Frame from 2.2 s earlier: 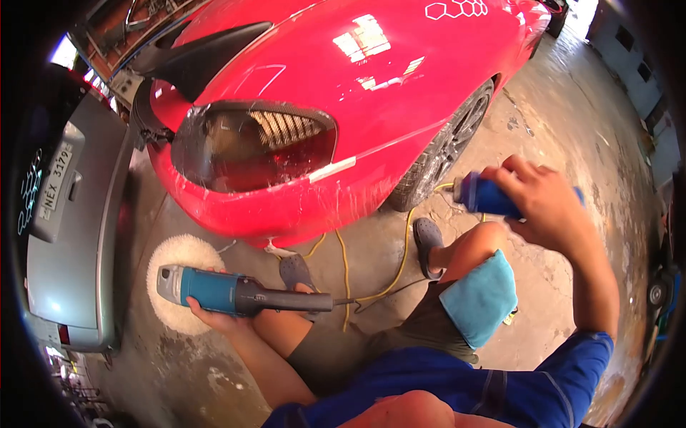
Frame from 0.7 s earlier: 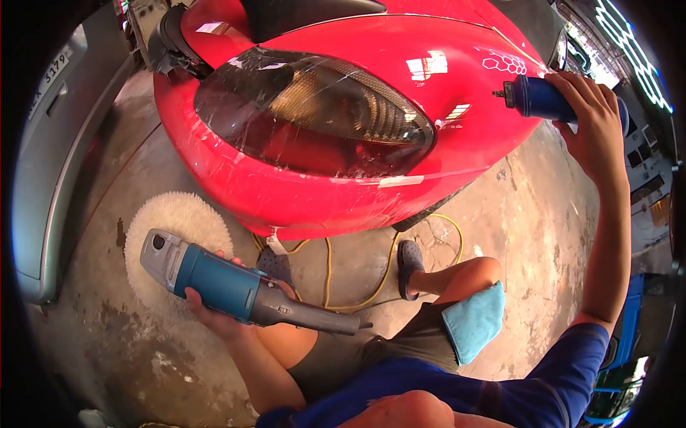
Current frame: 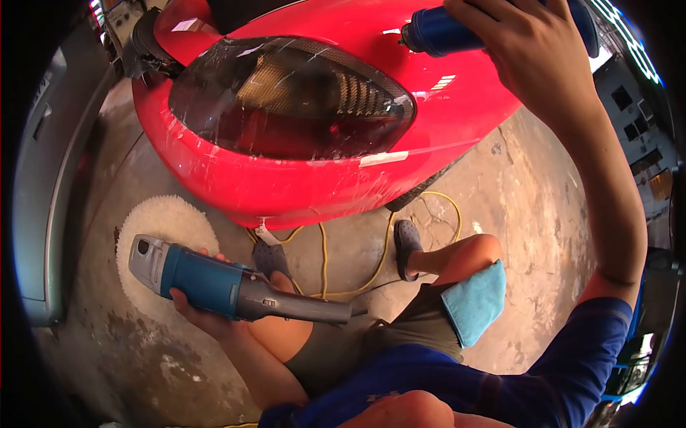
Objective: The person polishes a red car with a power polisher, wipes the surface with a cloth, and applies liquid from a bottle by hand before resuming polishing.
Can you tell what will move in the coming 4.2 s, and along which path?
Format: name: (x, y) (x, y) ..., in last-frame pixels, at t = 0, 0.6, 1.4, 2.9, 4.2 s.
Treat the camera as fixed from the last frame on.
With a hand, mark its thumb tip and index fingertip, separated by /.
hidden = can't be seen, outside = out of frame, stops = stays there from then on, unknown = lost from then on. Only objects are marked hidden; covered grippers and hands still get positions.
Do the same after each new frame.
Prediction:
teal power polisher with wool pad: (193, 276) (189, 278) (193, 277) (179, 303) (494, 177)
blue polish bottle: (488, 28) (479, 34) (544, 46) (353, 245) (356, 250)
left hand: (169, 293)/(191, 251) (166, 294)/(191, 251) (168, 290)/(186, 250) (174, 339)/(172, 268) (535, 237)/(518, 195)
right hand: (488, 29)/(469, 8) (487, 41)/(448, 13) (545, 55)/(533, 29) (348, 253)/(360, 234) (470, 322)/(423, 290)

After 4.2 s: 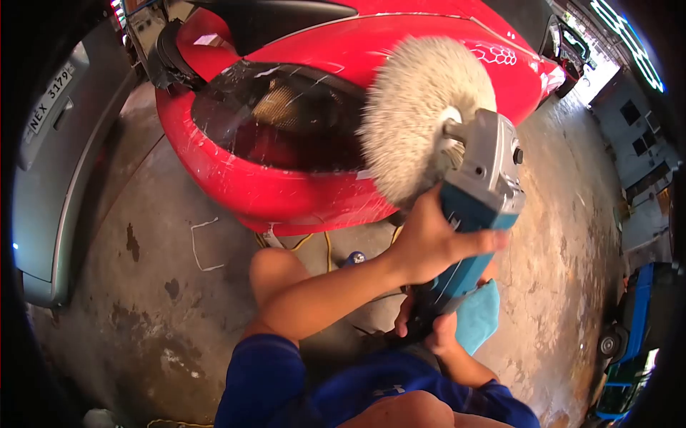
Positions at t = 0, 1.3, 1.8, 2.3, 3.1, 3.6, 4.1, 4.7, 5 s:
teal power polisher with wool pad: (466, 187) (410, 171) (378, 159) (422, 165) (379, 152) (451, 163) (459, 164) (427, 159) (405, 158)
left hand: (498, 239)/(487, 203) (429, 184)/(416, 169) (407, 177)/(363, 131) (460, 186)/(413, 131) (412, 171)/(371, 123) (483, 181)/(446, 136) (491, 184)/(454, 137) (472, 178)/(424, 135) (447, 177)/(401, 130)
right hand: (445, 321)/(407, 292) (388, 303)/(379, 298) (371, 310)/(366, 304) (389, 299)/(377, 288) (363, 296)/(357, 280) (419, 288)/(405, 278) (422, 285)/(410, 277) (394, 294)/(382, 275) (379, 300)/(363, 277)

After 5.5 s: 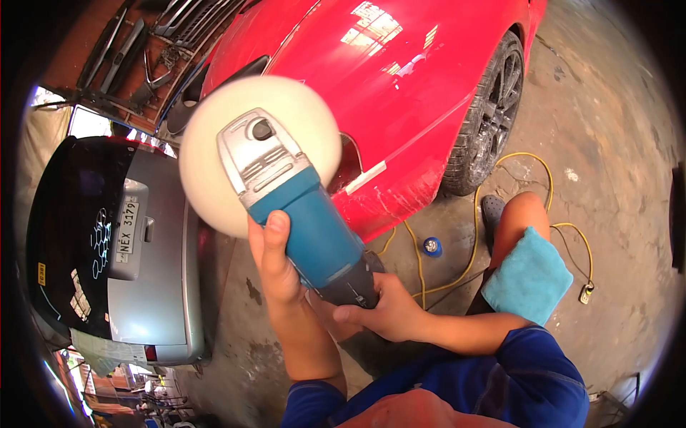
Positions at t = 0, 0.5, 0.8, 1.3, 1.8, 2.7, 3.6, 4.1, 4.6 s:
teal power polisher with wool pad: (283, 193) (418, 131) (381, 143) (318, 174) (279, 199) (376, 136) (343, 153) (329, 163) (309, 177)
left hand: (270, 211)/(293, 182) (444, 170)/(424, 133) (406, 180)/(394, 145) (329, 212)/(337, 172) (282, 235)/(300, 192) (390, 169)/(392, 140) (357, 191)/(365, 154) (341, 203)/(351, 162) (320, 217)/(332, 170)
right hand: (334, 315)/(337, 301) (414, 279)/(401, 265) (394, 289)/(386, 276) (350, 309)/(349, 291) (325, 315)/(330, 301) (392, 280)/(389, 266) (369, 298)/(365, 276) (361, 303)/(360, 284) (348, 310)/(350, 291)

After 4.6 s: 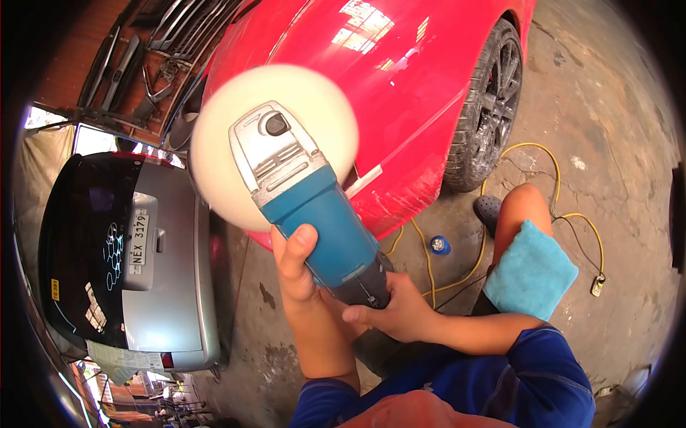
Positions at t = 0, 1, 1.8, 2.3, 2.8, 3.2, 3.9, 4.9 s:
teal power polisher with wool pad: (297, 189) (294, 219) (303, 223) (250, 196) (331, 200) (254, 188) (267, 173) (363, 141)
left hand: (304, 230)/(320, 180) (302, 256)/(316, 207) (303, 259)/(316, 210) (254, 231)/(281, 196) (340, 241)/(338, 186) (256, 223)/(278, 190) (275, 210)/(285, 171) (383, 177)/(370, 136)
right hand: (342, 315)/(347, 296) (339, 326)/(340, 300) (332, 329)/(336, 303) (305, 311)/(309, 290) (341, 324)/(341, 299) (307, 311)/(311, 293) (313, 303)/(316, 292) (363, 290)/(360, 279)

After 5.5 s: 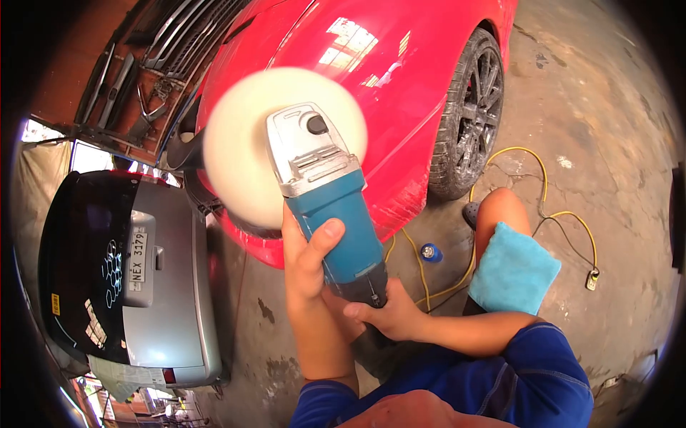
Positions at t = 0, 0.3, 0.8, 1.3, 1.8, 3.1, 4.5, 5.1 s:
teal power polisher with wool pad: (324, 190) (290, 206) (265, 216) (323, 204) (297, 228) (336, 193) (326, 239) (337, 234)
left hand: (337, 221)/(325, 180) (299, 239)/(296, 198) (266, 245)/(281, 215) (323, 241)/(335, 198) (295, 259)/(319, 225) (346, 226)/(344, 183) (328, 266)/(323, 225) (346, 264)/(322, 214)
right hand: (343, 308)/(340, 298) (325, 315)/(326, 303) (316, 322)/(324, 310) (358, 321)/(365, 310) (350, 332)/(355, 322) (367, 315)/(368, 310) (350, 335)/(351, 319) (355, 333)/(356, 319)

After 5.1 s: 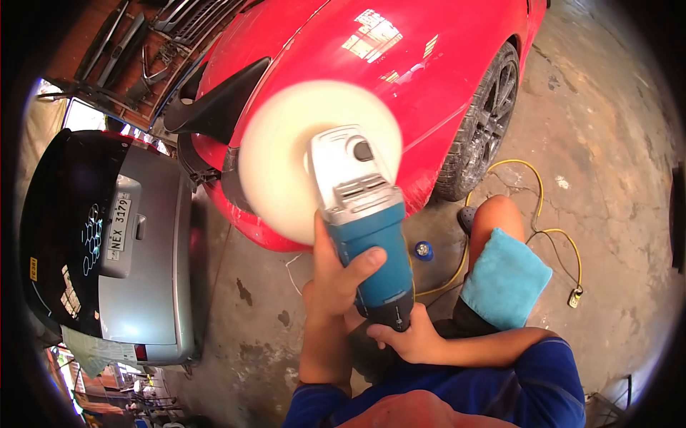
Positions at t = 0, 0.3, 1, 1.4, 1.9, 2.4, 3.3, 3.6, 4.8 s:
teal power polisher with wool pad: (359, 217) (280, 175) (304, 157) (407, 178) (377, 128) (327, 210) (182, 289) (178, 302) (177, 304)
light blue microfiber cloth: (506, 280) (506, 280) (506, 280) (506, 280) (506, 280) (506, 280) (503, 164) (438, 68) (356, 82)
left hand: (378, 249)/(346, 193) (303, 208)/(281, 167) (334, 191)/(303, 151) (432, 211)/(394, 158) (414, 159)/(369, 119) (357, 258)/(340, 197) (186, 327)/(173, 263) (188, 339)/(171, 278) (191, 343)/(174, 280)
right hand: (363, 326)/(363, 310) (326, 303)/(327, 280) (343, 298)/(343, 280) (395, 307)/(391, 297) (386, 273)/(387, 276) (389, 326)/(385, 302) (508, 117)/(502, 115) (417, 67)/(427, 54) (342, 106)/(329, 65)

